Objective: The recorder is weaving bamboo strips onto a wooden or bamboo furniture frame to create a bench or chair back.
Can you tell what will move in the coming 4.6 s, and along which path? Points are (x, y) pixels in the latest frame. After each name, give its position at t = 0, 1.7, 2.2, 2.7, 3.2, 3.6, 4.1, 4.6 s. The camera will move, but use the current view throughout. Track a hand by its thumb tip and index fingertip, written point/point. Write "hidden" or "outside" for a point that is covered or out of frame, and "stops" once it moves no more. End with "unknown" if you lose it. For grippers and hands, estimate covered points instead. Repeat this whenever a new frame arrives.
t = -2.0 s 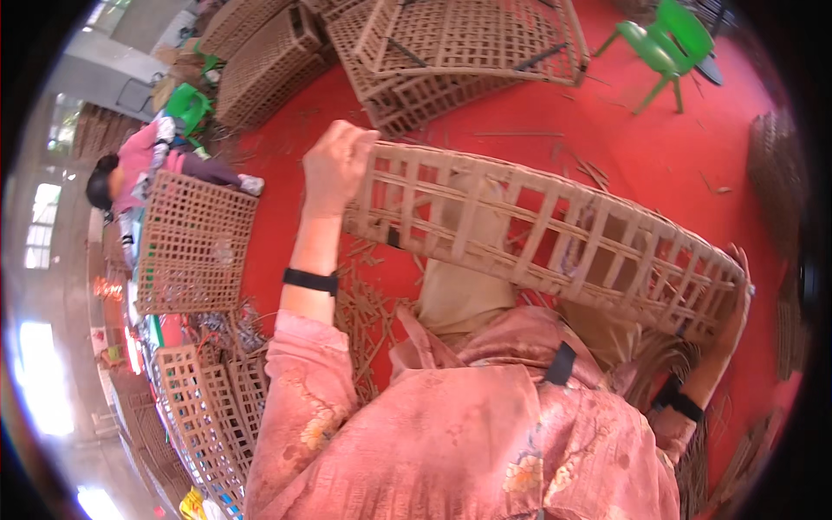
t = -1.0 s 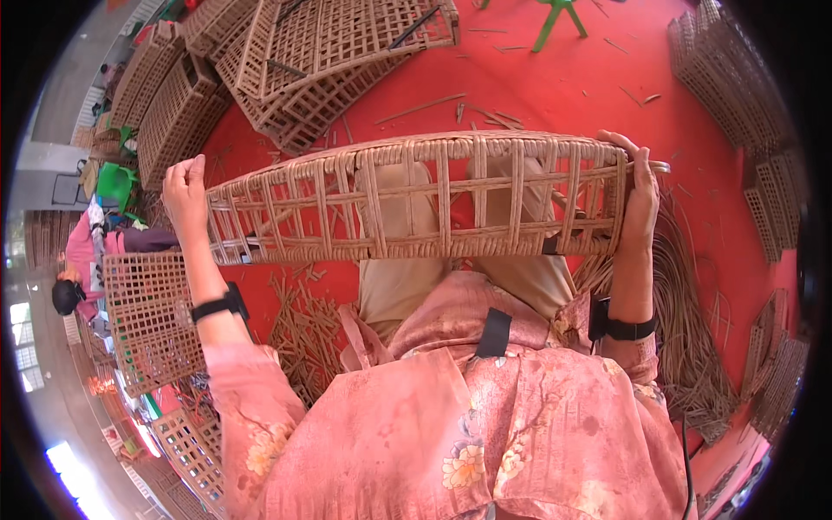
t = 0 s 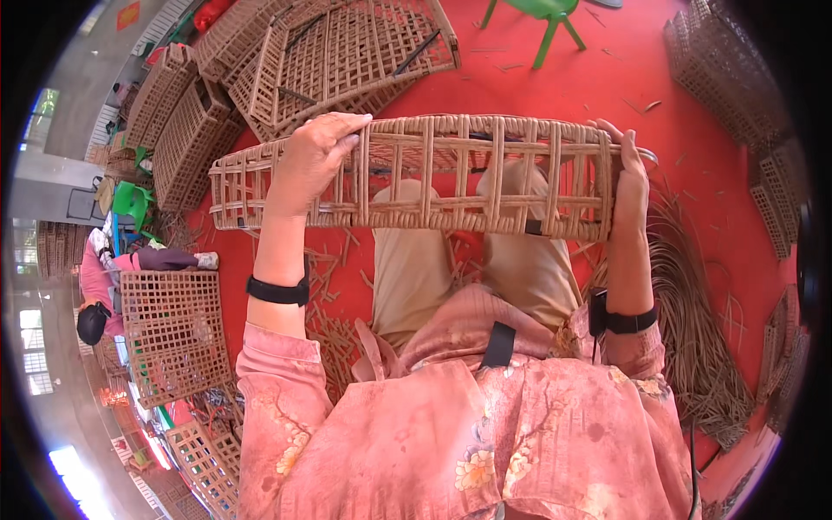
woven lattice basket frame: (422, 175) (397, 197) (421, 207) (437, 209) (437, 209) (438, 211) (402, 201) (428, 209)
left hand: (354, 140)/(369, 118) (440, 152)/(460, 130) (495, 171)/(504, 136) (509, 162)/(515, 142) (543, 174)/(554, 148) (539, 170)/(556, 148) (340, 136)/(343, 125) (385, 186)/(367, 158)
right hand: (634, 131)/(596, 122) (492, 154)/(503, 141) (540, 182)/(536, 146) (537, 167)/(543, 154) (586, 184)/(578, 150) (587, 178)/(576, 152) (543, 175)/(536, 132) (505, 159)/(497, 135)

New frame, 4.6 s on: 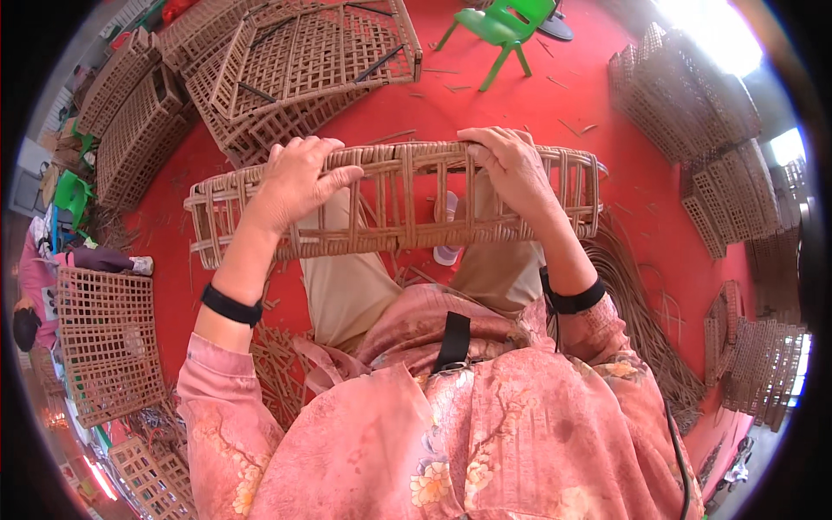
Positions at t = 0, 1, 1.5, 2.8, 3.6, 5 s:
woven lattice basket frame: (397, 198) (393, 225) (381, 228) (371, 231) stops
left hand: (358, 171)/(338, 147) (392, 184)/(397, 161) (313, 212)/(326, 175) (259, 257)/(232, 225) (235, 243)/(233, 231) (227, 229)/(219, 224)
right hand: (472, 155)/(465, 134) (429, 180)/(433, 161) (378, 190)/(368, 166) (374, 210)/(361, 190) (326, 231)/(319, 198) (295, 225)/(295, 215)

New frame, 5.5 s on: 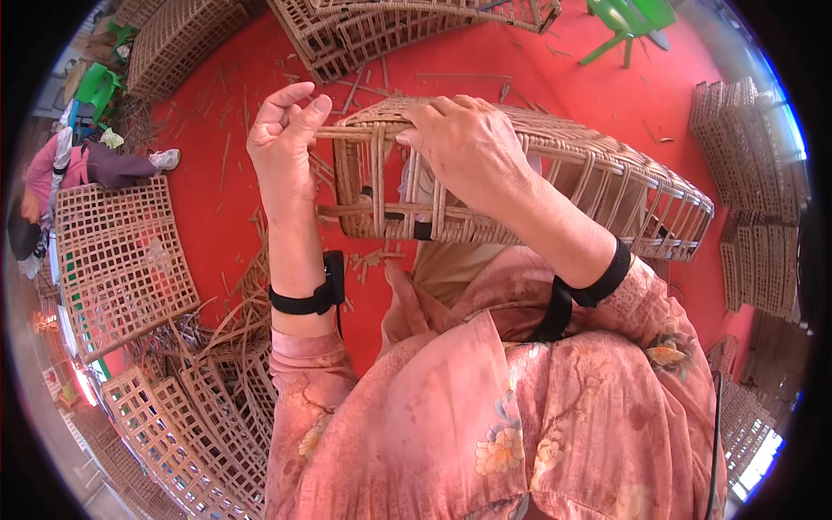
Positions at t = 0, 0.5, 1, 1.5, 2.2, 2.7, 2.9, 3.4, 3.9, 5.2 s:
woven lattice basket frame: (514, 182) (537, 186) (560, 187) (547, 180) (481, 144) (618, 195) (649, 220) (627, 212) (669, 187) (698, 222)
long bamboo weaving strip: hidden hidden hidden hidden hidden hidden hidden (578, 277) (668, 279) (685, 282)
left hand: (325, 98)/(310, 89) (319, 93)/(308, 85) (301, 85)/(290, 79) (268, 57)/(259, 51) (246, 53)/(242, 47) (574, 159)/(550, 117) (624, 229)/(615, 187) (626, 239)/(605, 201) (636, 180)/(629, 156) (668, 286)/(662, 280)
right hand: (405, 139)/(420, 121) (503, 141)/(515, 105) (510, 141)/(513, 132) (548, 135)/(550, 114) (678, 187)/(687, 171) (620, 288)/(620, 284) (575, 278)/(576, 277) (574, 275)/(575, 277) (680, 286)/(683, 279) (702, 294)/(701, 265)

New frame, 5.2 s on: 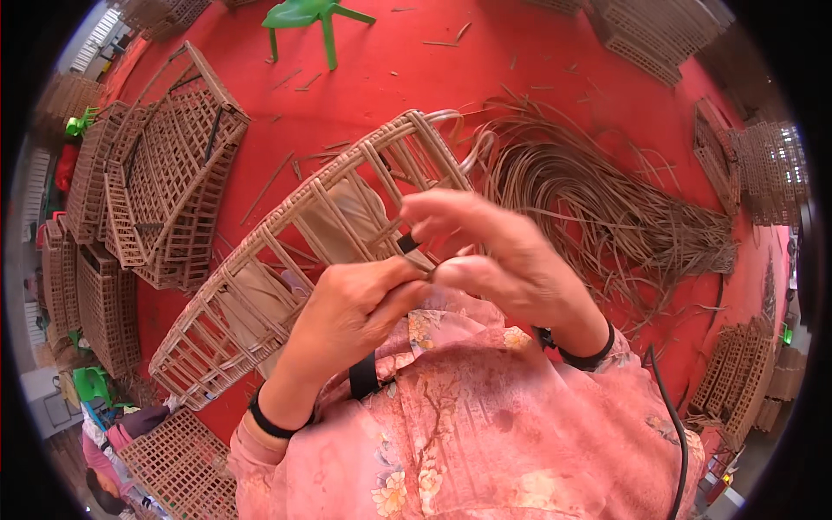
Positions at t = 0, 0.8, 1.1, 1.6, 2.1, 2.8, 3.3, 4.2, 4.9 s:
woven lattice basket frame: (306, 253) (305, 245) (305, 244) (300, 248) (292, 253) (290, 266) (283, 271) (273, 281) (270, 289)
long bamboo weaving strip: (426, 269) (473, 151) (464, 156) (465, 144) (447, 156) (419, 170) (398, 184) (367, 204) (344, 220)
left hand: (417, 289)/(410, 285) (403, 179)/(408, 167) (409, 181)/(408, 172) (380, 202)/(378, 189) (361, 214)/(358, 207) (316, 251)/(308, 230) (285, 273)/(282, 259) (252, 295)/(247, 287) (235, 309)/(231, 295)
right hand: (438, 277)/(419, 234) (490, 147)/(493, 150) (481, 148)/(482, 152) (490, 126)/(490, 132) (472, 135)/(473, 140) (467, 140)/(471, 144) (490, 128)/(493, 131) (475, 133)/(479, 137) (456, 150)/(464, 146)

